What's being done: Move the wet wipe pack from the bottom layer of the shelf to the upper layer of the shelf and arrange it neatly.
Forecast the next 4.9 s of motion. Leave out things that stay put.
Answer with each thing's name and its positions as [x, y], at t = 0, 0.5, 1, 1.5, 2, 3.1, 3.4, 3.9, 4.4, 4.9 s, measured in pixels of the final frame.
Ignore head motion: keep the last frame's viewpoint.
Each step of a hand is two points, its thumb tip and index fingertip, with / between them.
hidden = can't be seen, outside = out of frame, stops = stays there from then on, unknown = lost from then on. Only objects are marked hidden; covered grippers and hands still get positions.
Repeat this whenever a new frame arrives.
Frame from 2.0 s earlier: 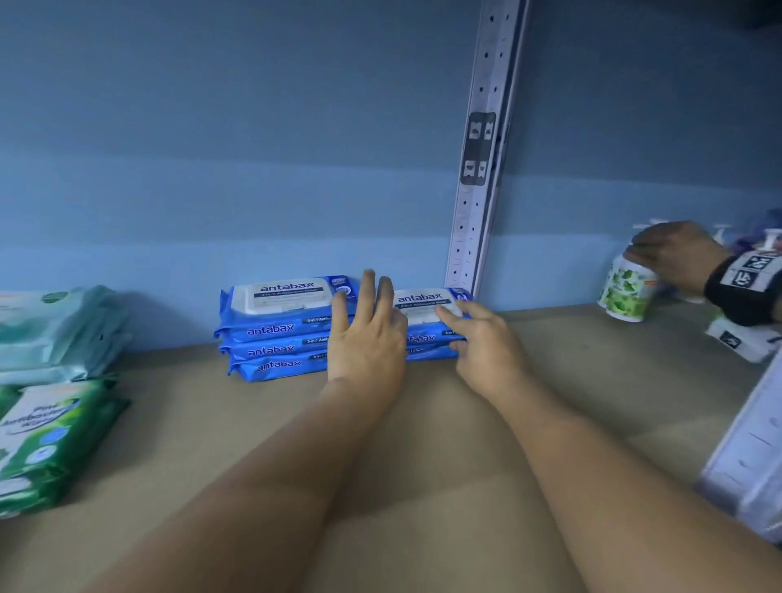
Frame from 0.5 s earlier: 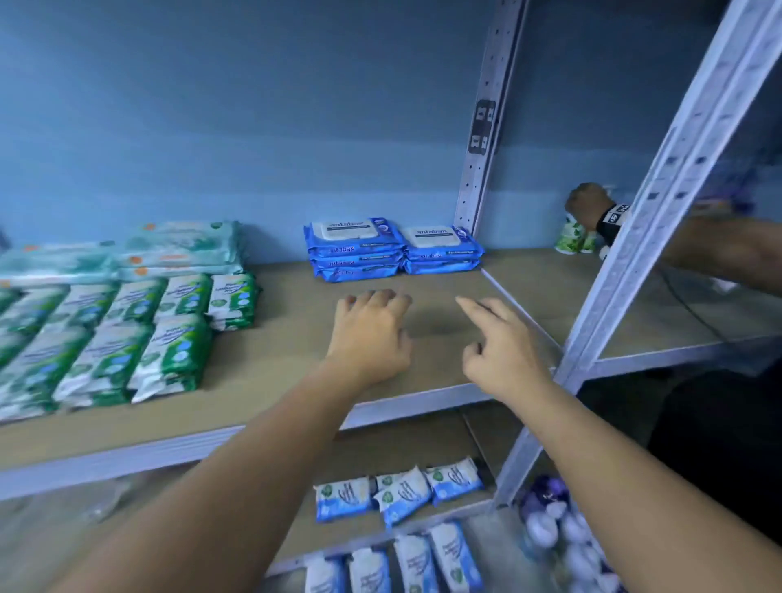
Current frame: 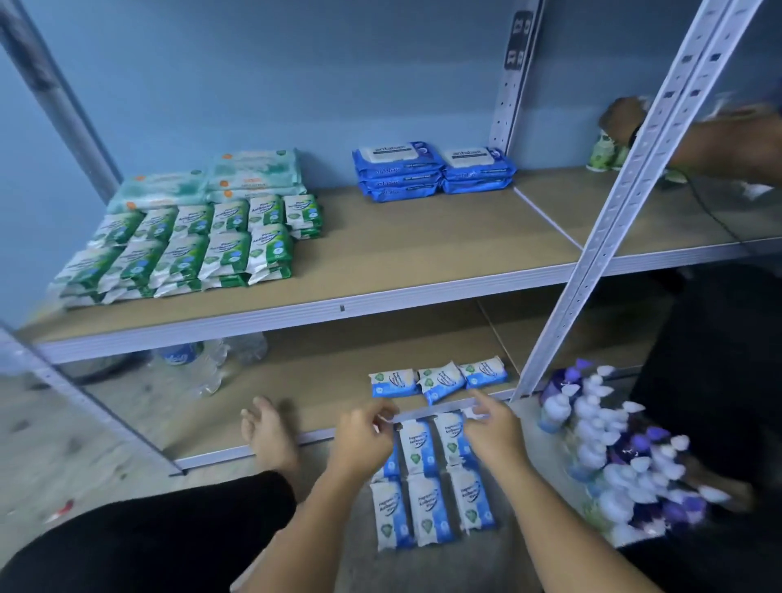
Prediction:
blue and white wet wipe packs: [391, 515] [391, 515] [392, 509] [387, 508] [370, 518] [381, 255] [396, 248] [390, 255] [387, 250] [393, 247]
blue and white wet wipe packs: [429, 510] [429, 510] [425, 505] [421, 512] [417, 518] [434, 233] [436, 231] [426, 247] [431, 243] [433, 247]
left hand: [379, 425]/[399, 415] [395, 510]/[377, 527] [396, 507]/[389, 505] [390, 511]/[381, 498] [372, 520]/[365, 504] [380, 245]/[348, 226] [394, 239]/[370, 223] [377, 245]/[366, 232] [376, 264]/[387, 241] [390, 268]/[396, 240]
right hand: [477, 427]/[471, 389] [459, 499]/[452, 499] [424, 497]/[432, 496] [420, 505]/[429, 503] [414, 521]/[421, 496] [432, 222]/[452, 189] [432, 224]/[448, 199] [427, 237]/[429, 235] [416, 260]/[421, 238] [450, 266]/[440, 254]

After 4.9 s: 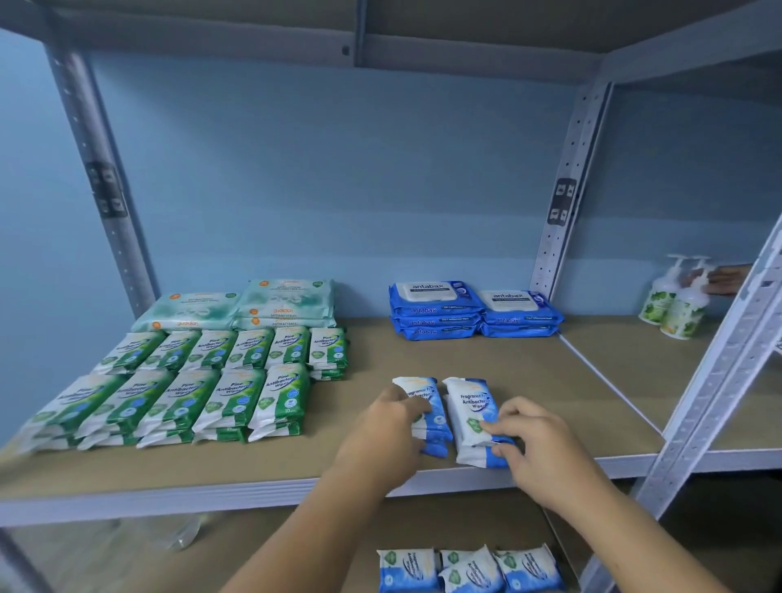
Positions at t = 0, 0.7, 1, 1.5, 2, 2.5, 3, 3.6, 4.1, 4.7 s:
blue and white wet wipe packs: [424, 412] [410, 353] stops
blue and white wet wipe packs: [474, 419] [440, 352] stops
left hand: [418, 438]/[429, 402] [405, 374]/[415, 348] [404, 370]/[411, 345] [402, 371]/[411, 347] [410, 372]/[411, 343] [419, 367]/[412, 340] [449, 431]/[453, 401] outside outside outside
right hand: [494, 445]/[482, 428] [458, 375]/[449, 363] [442, 381]/[441, 347] [452, 368]/[447, 348] [444, 373]/[442, 349] [457, 371]/[454, 343] [522, 447]/[507, 403] outside outside outside

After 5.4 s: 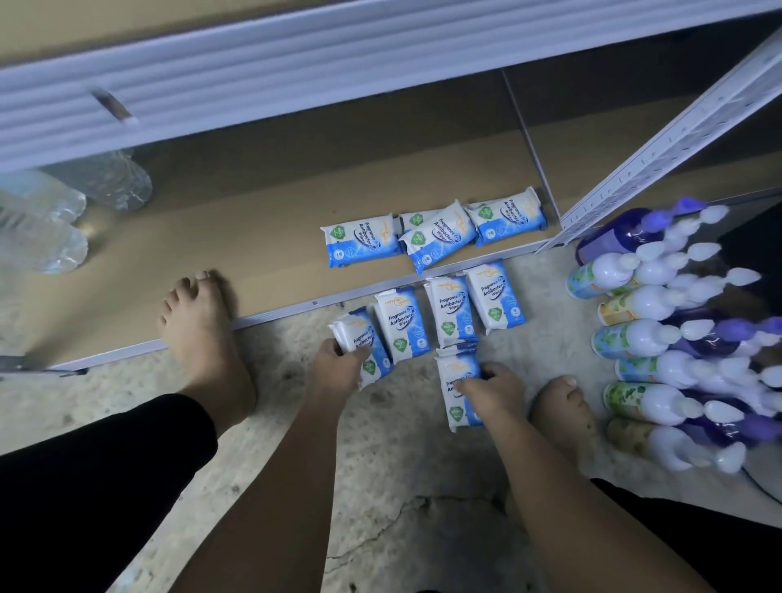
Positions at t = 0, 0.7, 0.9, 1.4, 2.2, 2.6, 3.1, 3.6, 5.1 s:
blue and white wet wipe packs: [362, 346] [352, 412] [343, 392] hidden outside outside outside outside outside
blue and white wet wipe packs: [461, 389] [449, 413] [485, 404] hidden outside hidden outside outside outside
left hand: [369, 350]/[356, 348] [359, 409]/[342, 387] [346, 412]/[310, 346] unknown
right hand: [458, 381]/[467, 375] [439, 410]/[461, 384] [471, 381]/[512, 332] unknown

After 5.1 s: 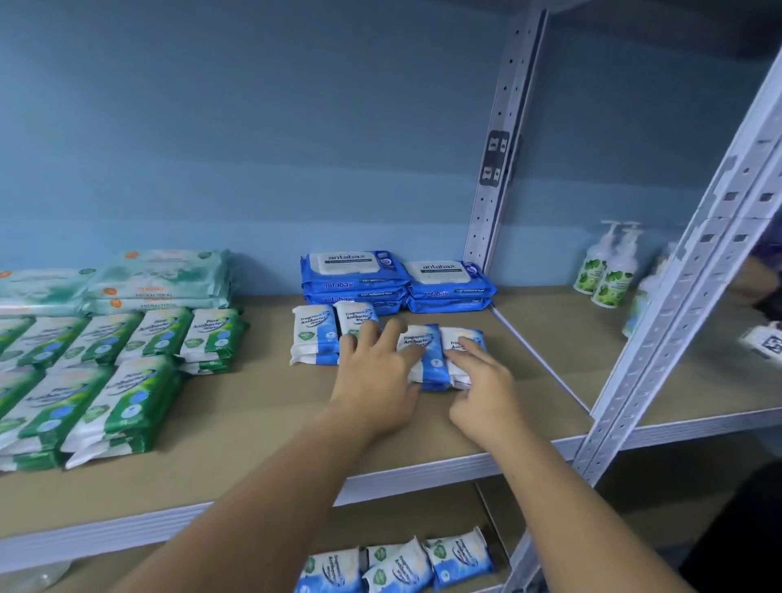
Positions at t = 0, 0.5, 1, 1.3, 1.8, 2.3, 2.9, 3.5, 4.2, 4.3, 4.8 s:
blue and white wet wipe packs: [423, 355] [402, 329] stops
blue and white wet wipe packs: [464, 353] [449, 335] [438, 323] stops
left hand: [419, 376]/[420, 342] [401, 352]/[406, 321] [391, 350]/[408, 308] [391, 350]/[406, 307] [388, 378]/[388, 343] outside outside outside outside outside outside

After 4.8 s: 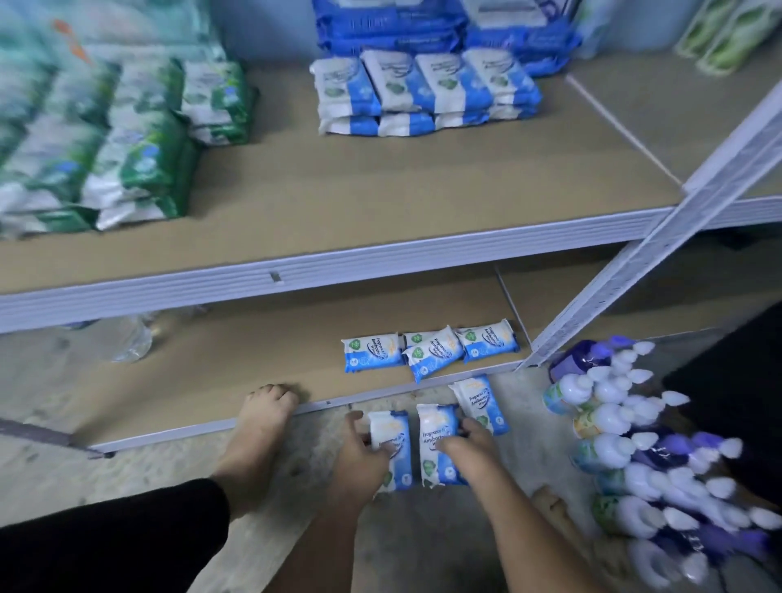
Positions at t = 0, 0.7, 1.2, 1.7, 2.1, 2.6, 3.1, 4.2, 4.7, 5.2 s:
blue and white wet wipe packs: [391, 450] [395, 303] [381, 194] [367, 203] [367, 193] [367, 192] [450, 181] [600, 107] [556, 82] [547, 65]
blue and white wet wipe packs: [441, 444] [524, 293] [447, 188] [440, 190] [434, 180] [434, 176] [515, 154] [661, 114] [600, 79] [580, 73]
left hand: [392, 442]/[371, 415] [401, 300]/[373, 223] [380, 146]/[351, 72] [354, 144]/[321, 96] [353, 172]/[343, 147] [362, 231]/[370, 152] [445, 216]/[460, 152] [581, 129]/[606, 93] [551, 116]/[562, 77] [541, 101]/[564, 43]
right hand: [436, 447]/[442, 437] [550, 297]/[576, 216] [458, 155]/[480, 77] [454, 149]/[455, 87] [440, 174]/[410, 154] [444, 220]/[423, 178] [514, 199]/[502, 163] [611, 168]/[643, 113] [593, 126]/[588, 90] [587, 111]/[584, 53]

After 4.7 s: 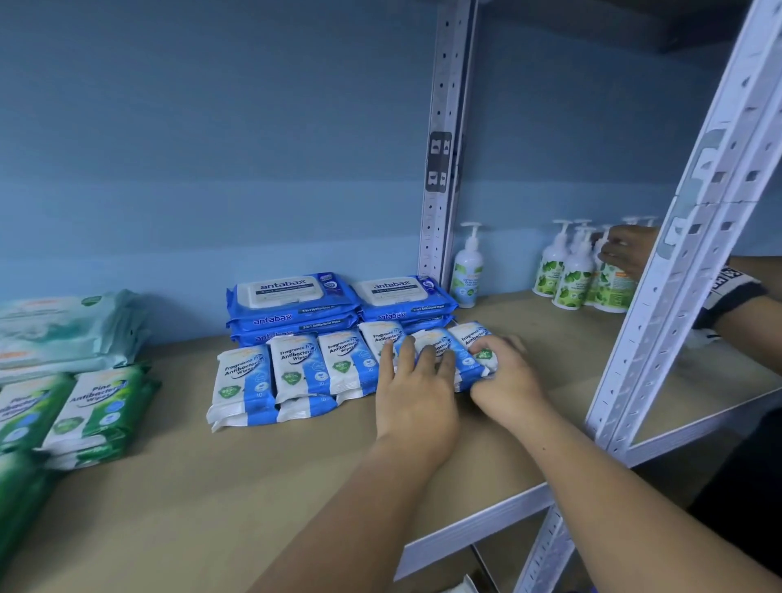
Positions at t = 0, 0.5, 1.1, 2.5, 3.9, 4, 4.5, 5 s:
blue and white wet wipe packs: [439, 355] [429, 342] [428, 340] [439, 358] hidden hidden hidden hidden
blue and white wet wipe packs: [474, 347] [461, 336] [460, 332] [483, 353] hidden hidden hidden hidden
left hand: [441, 386]/[443, 350] [431, 370]/[438, 325] [428, 362]/[436, 323] outside outside/[385, 591] outside/[380, 592] outside outside
right hand: [482, 386]/[467, 357] [475, 364]/[459, 321] [479, 360]/[461, 322] outside outside outside outside outside

